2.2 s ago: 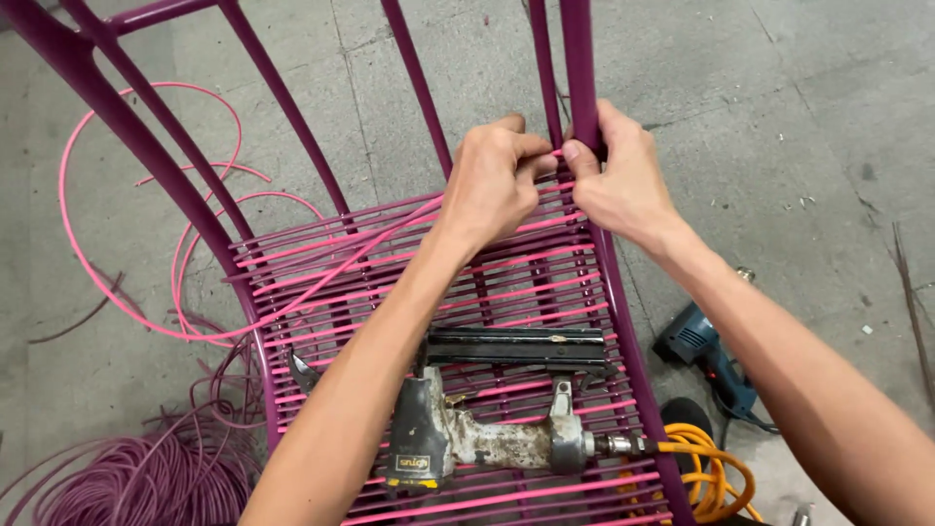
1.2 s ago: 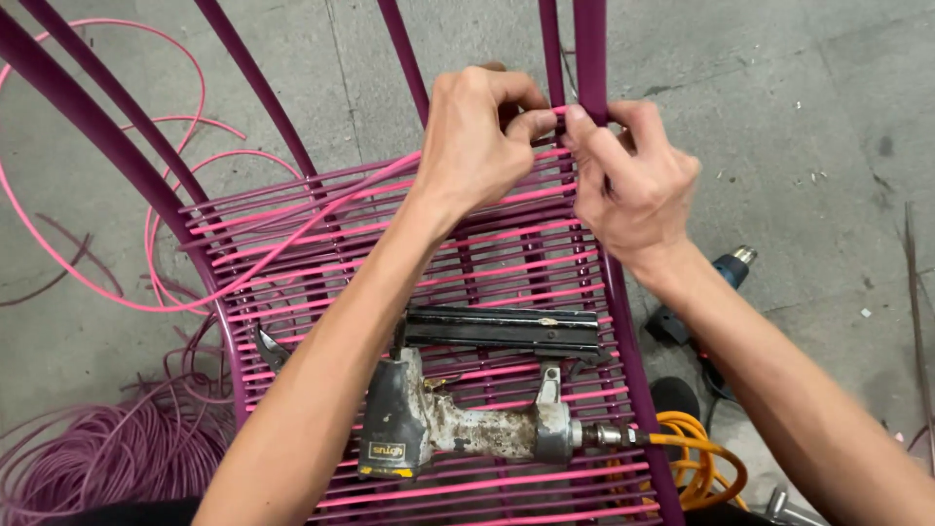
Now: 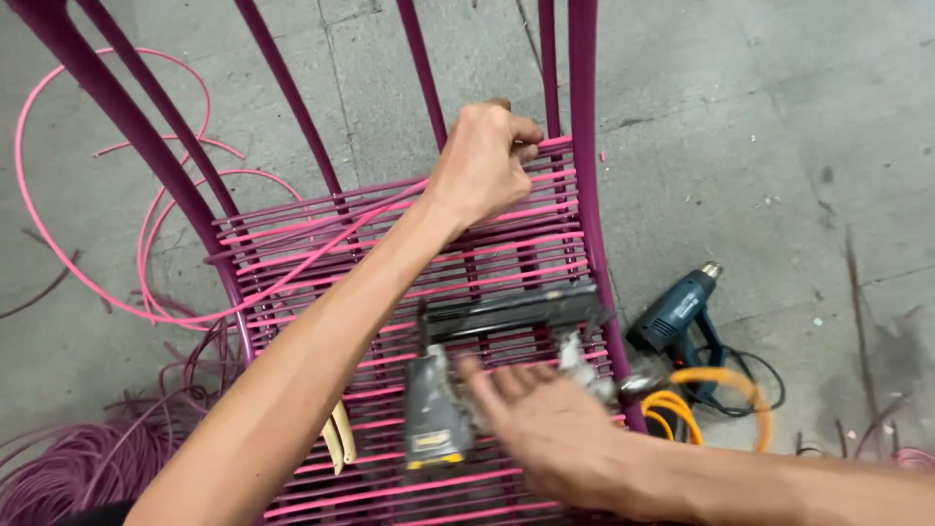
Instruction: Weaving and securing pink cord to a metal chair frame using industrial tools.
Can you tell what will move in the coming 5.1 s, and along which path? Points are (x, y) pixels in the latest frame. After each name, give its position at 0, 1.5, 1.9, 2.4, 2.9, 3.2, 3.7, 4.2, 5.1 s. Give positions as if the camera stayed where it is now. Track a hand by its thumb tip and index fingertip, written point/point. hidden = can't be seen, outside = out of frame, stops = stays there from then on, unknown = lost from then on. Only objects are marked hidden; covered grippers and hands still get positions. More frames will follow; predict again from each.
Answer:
grey pneumatic staple gun: (475, 387) (628, 217) (627, 217) (650, 224) (636, 223) (635, 225) (627, 230) (625, 230) (551, 339)
left hand: (515, 154)/(535, 140) (516, 170)/(520, 150) (519, 167)/(521, 153) (511, 172)/(525, 143) (514, 179)/(529, 141) (514, 178)/(530, 144) (511, 177)/(529, 142) (512, 174)/(527, 145) (519, 164)/(530, 153)
right hand: (538, 452)/(465, 363) (637, 269)/(650, 266) (635, 267)/(653, 259) (637, 274)/(657, 267) (633, 284)/(653, 275) (631, 278)/(651, 271) (627, 281)/(646, 277) (623, 282)/(640, 281) (590, 399)/(572, 284)

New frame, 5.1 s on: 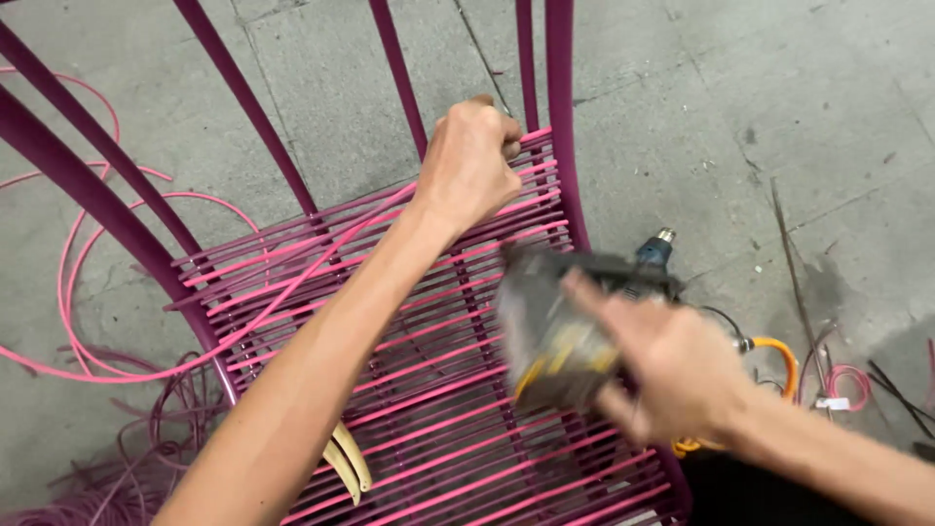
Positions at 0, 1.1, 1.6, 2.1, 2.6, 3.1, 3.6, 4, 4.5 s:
grey pneumatic staple gun: (562, 324) (485, 428) stops
pink plastic cord: (339, 244) (320, 257) (277, 274) (228, 265) (208, 253) (200, 255) (180, 270) (184, 285) (213, 279)
left hand: (502, 155)/(511, 143) (465, 171)/(470, 126) (402, 204)/(406, 170) (407, 170)/(400, 154) (380, 174)/(391, 159) (379, 177)/(390, 166) (362, 192)/(390, 175) (365, 207)/(398, 183) (390, 209)/(412, 189)
right hand: (603, 375)/(575, 268) (524, 147)/(515, 136) (512, 171)/(494, 149) (473, 153)/(457, 146) (513, 82)/(500, 93) (450, 132)/(440, 116) (454, 167)/(424, 159) (455, 178)/(436, 174) (459, 183)/(430, 171)

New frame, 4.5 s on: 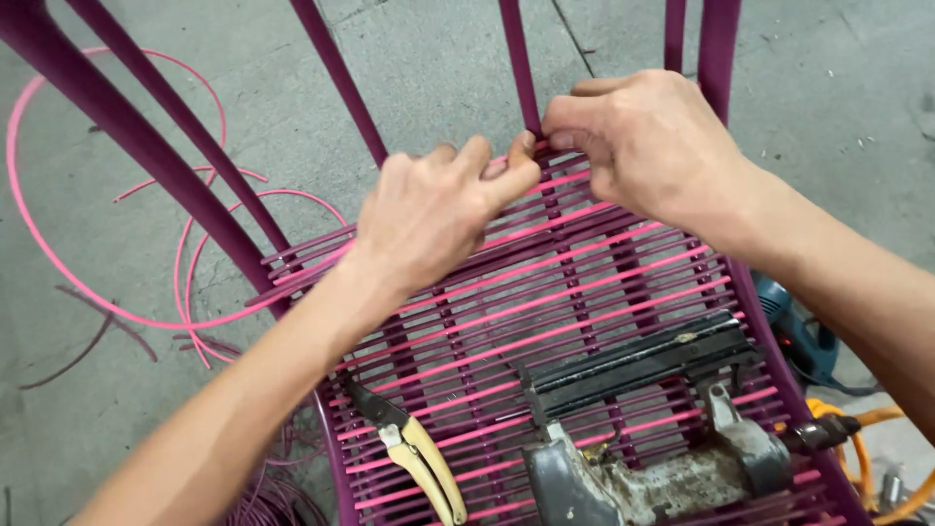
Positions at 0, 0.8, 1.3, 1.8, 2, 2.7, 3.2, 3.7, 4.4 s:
pink plastic cord: (310, 273) (317, 286) (320, 289) (330, 282) (329, 289) (342, 286) (336, 291) (349, 304) (337, 281)
right hand: (582, 143)/(547, 130) (602, 140)/(574, 138) (597, 146)/(577, 149) (600, 144)/(578, 142) (599, 152)/(576, 141) (596, 158)/(573, 141) (599, 151)/(579, 147) (590, 163)/(574, 154) (587, 149)/(566, 148)

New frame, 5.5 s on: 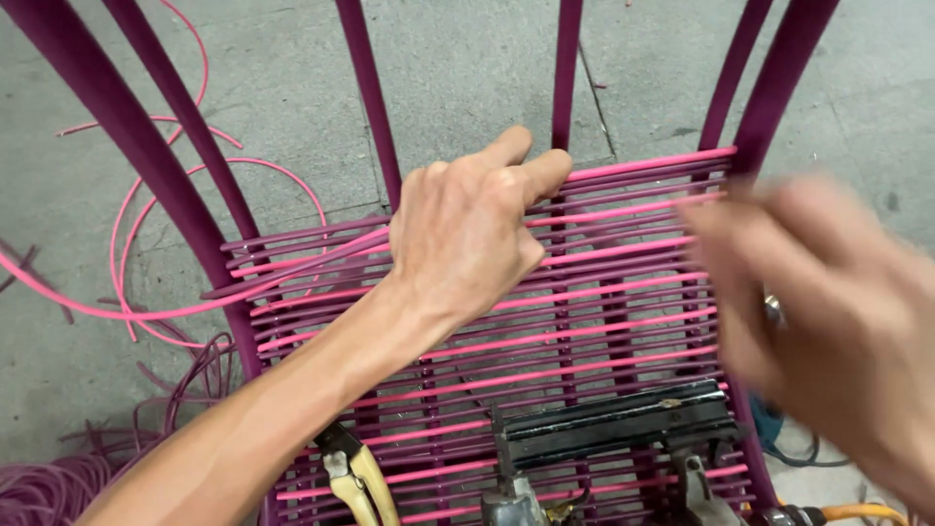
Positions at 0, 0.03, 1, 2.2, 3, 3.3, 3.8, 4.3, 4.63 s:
grey pneumatic staple gun: (606, 470) (606, 470) (622, 437) (773, 241) (824, 240) (751, 244) (700, 304) (569, 479) (575, 490)
pink plastic cord: (314, 266) (315, 266) (304, 265) (286, 275) (291, 268) (290, 268) (319, 267) (342, 269) (345, 271)
left hand: (511, 208)/(555, 181) (509, 207)/(555, 180) (504, 210)/(534, 179) (489, 214)/(515, 162) (499, 207)/(502, 160) (507, 220)/(501, 144) (524, 208)/(523, 153) (562, 187)/(545, 175) (564, 180)/(543, 171)
right hand: (701, 261)/(685, 244) (699, 308)/(691, 302) (726, 462)/(674, 425) (793, 308)/(753, 289) (877, 310)/(843, 289) (778, 305)/(734, 268) (695, 374)/(699, 344) outside/(559, 439) (627, 204)/(597, 170)

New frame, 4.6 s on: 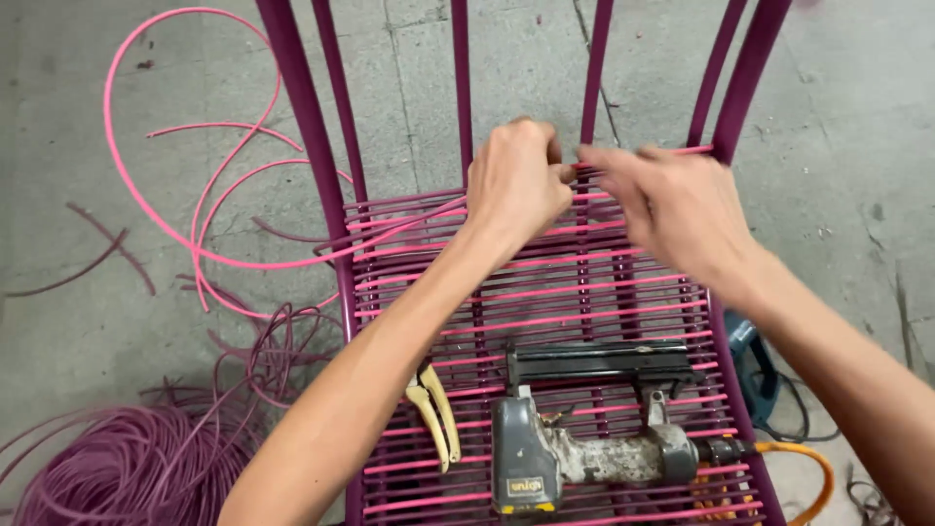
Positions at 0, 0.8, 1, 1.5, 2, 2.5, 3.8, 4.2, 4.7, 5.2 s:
pink plastic cord: (392, 234) (311, 250) (321, 210) (330, 200) (325, 199) (323, 201) (337, 199) stops
left hand: (565, 174)/(549, 166) (432, 197)/(430, 193) (431, 188)/(429, 181) (434, 192)/(441, 169) (429, 178)/(449, 166) (419, 179)/(443, 166) (467, 171)/(452, 164) (451, 170)/(456, 160) (465, 171)/(458, 165) (452, 173)/(459, 164)
right hand: (610, 189)/(589, 163) (572, 172)/(557, 167) (520, 178)/(502, 168) (520, 171)/(489, 159) (507, 172)/(490, 158) (510, 170)/(488, 161) (498, 165)/(490, 165) (498, 160)/(491, 160) (504, 166)/(490, 161) (502, 170)/(491, 163)

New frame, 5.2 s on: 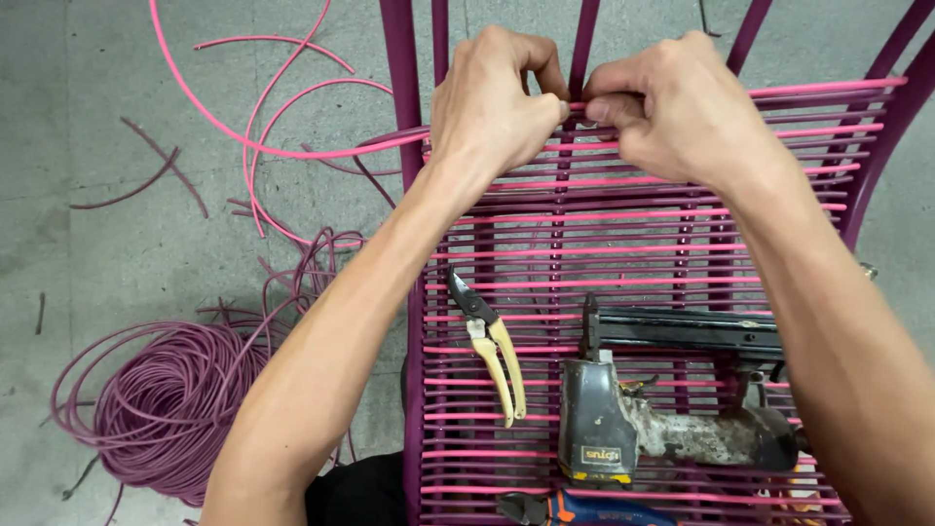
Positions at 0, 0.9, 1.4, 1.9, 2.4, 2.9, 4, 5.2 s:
grey pneumatic staple gun: (643, 409) (643, 409) (643, 409) (659, 384) (747, 209) (706, 195) (682, 220) (662, 373)
pink plastic cord: (405, 140) (422, 132) (420, 131) (418, 129) (416, 138) (404, 145) (402, 149) (447, 146)
left hand: (546, 108)/(555, 96) (569, 104)/(565, 92) (568, 102)/(566, 92) (551, 103)/(566, 91) (557, 106)/(567, 97) (555, 117)/(545, 98) (554, 119)/(541, 90) (581, 125)/(582, 113)
right hand: (607, 106)/(593, 97) (642, 109)/(622, 91) (691, 250)/(684, 221) (682, 461)/(646, 325) (696, 286)/(738, 235) (666, 257)/(694, 234) (689, 278)/(703, 275) (671, 205)/(655, 182)

